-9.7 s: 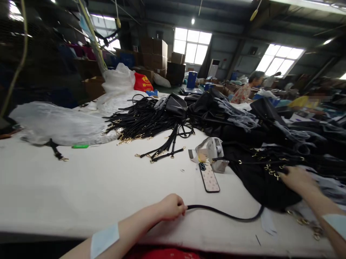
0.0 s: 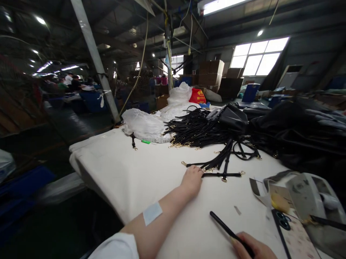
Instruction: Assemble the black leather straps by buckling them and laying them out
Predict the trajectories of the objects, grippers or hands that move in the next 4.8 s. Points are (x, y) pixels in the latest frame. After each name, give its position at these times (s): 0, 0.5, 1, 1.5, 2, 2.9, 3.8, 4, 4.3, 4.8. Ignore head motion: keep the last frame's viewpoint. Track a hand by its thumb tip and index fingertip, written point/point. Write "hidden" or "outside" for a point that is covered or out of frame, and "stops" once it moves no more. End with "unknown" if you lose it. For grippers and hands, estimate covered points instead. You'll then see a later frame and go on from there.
long black leather strap with gold clasp: hidden hidden hidden (260, 218) (263, 223) (263, 221) outside outside outside outside
short black leather strap with buckle: (221, 175) (211, 172) (230, 186) (212, 202) (216, 212) (224, 212) (267, 243) (261, 227) stops
left hand: (204, 179)/(206, 175) (193, 171)/(195, 169) (228, 188)/(231, 189) (242, 193)/(244, 193) (251, 192)/(252, 198) (247, 190)/(257, 194) outside (264, 238)/(273, 248) (264, 233)/(275, 237) (267, 232)/(272, 229)

